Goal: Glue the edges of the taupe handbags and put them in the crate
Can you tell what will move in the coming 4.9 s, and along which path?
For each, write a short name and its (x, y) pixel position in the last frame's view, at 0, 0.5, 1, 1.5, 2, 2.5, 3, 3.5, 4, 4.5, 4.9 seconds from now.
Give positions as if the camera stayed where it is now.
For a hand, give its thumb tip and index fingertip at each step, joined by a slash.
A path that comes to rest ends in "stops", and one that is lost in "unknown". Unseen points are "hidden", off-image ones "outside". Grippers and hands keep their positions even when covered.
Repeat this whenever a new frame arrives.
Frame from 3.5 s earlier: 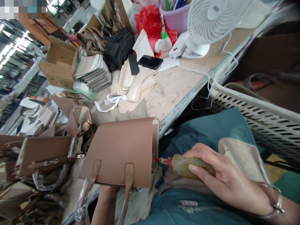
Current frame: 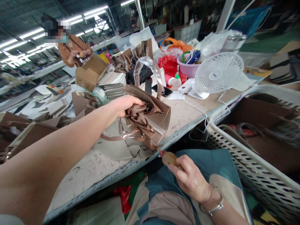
amber glue bottle with red nozzle: (170, 161) (168, 161) (175, 157) (179, 151) (175, 154) (181, 147) (187, 137) (191, 134) (193, 130) (194, 137) (201, 123)
left hand: (145, 106)/(147, 105) (144, 106)/(145, 105) (145, 106)/(147, 106) (147, 105)/(149, 105) (148, 104)/(149, 104) (152, 102)/(152, 102) (153, 102)/(152, 102) (153, 101)/(152, 102) (153, 101)/(152, 102) (152, 101)/(153, 104) (151, 101)/(152, 105)
right hand: (179, 170)/(168, 167) (175, 169)/(167, 165) (181, 164)/(175, 160) (184, 159)/(179, 154) (183, 159)/(176, 154) (188, 151)/(183, 145) (194, 145)/(186, 142) (198, 141)/(191, 138) (200, 139)/(191, 136) (203, 144)/(201, 139) (207, 132)/(208, 125)

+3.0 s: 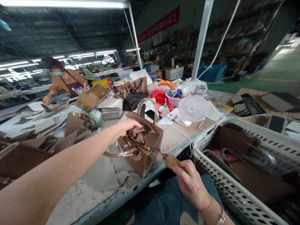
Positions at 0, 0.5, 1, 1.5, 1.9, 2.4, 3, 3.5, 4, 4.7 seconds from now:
amber glue bottle with red nozzle: (172, 162) (176, 159) (177, 156) (176, 162) (181, 150) (180, 153) stops
right hand: (180, 171)/(171, 168) (182, 167)/(175, 164) (183, 164)/(175, 161) (185, 170)/(181, 165) (187, 158)/(184, 152) (186, 162)/(181, 157) (186, 160)/(181, 155) (186, 156)/(183, 151) (186, 161)/(182, 156) (184, 155)/(182, 151)

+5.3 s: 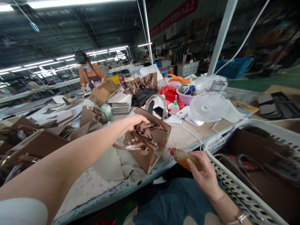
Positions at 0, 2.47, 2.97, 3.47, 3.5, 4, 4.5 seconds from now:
taupe handbag with plastic-wrapped handles: (148, 139) (122, 156) (127, 159) (125, 162) (126, 162) (133, 159) (135, 154)
amber glue bottle with red nozzle: (185, 159) hidden (147, 217) (148, 204) (147, 203) (152, 206) (176, 208)
left hand: (150, 124)/(151, 125) (116, 169)/(122, 166) (126, 190)/(135, 185) outside/(131, 212) outside/(124, 207) (131, 169)/(143, 183) (135, 177)/(135, 171)

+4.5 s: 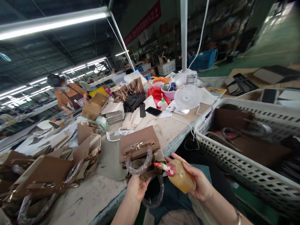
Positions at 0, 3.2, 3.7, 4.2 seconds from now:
taupe handbag with plastic-wrapped handles: (140, 150) (140, 161) stops
amber glue bottle with red nozzle: (181, 176) (189, 198) (192, 197) (188, 188)
left hand: (145, 169)/(143, 165) (131, 182)/(133, 178) unknown
right hand: (180, 164)/(172, 156) (189, 185)/(188, 188) (189, 183)/(189, 188) (187, 180)/(188, 183)

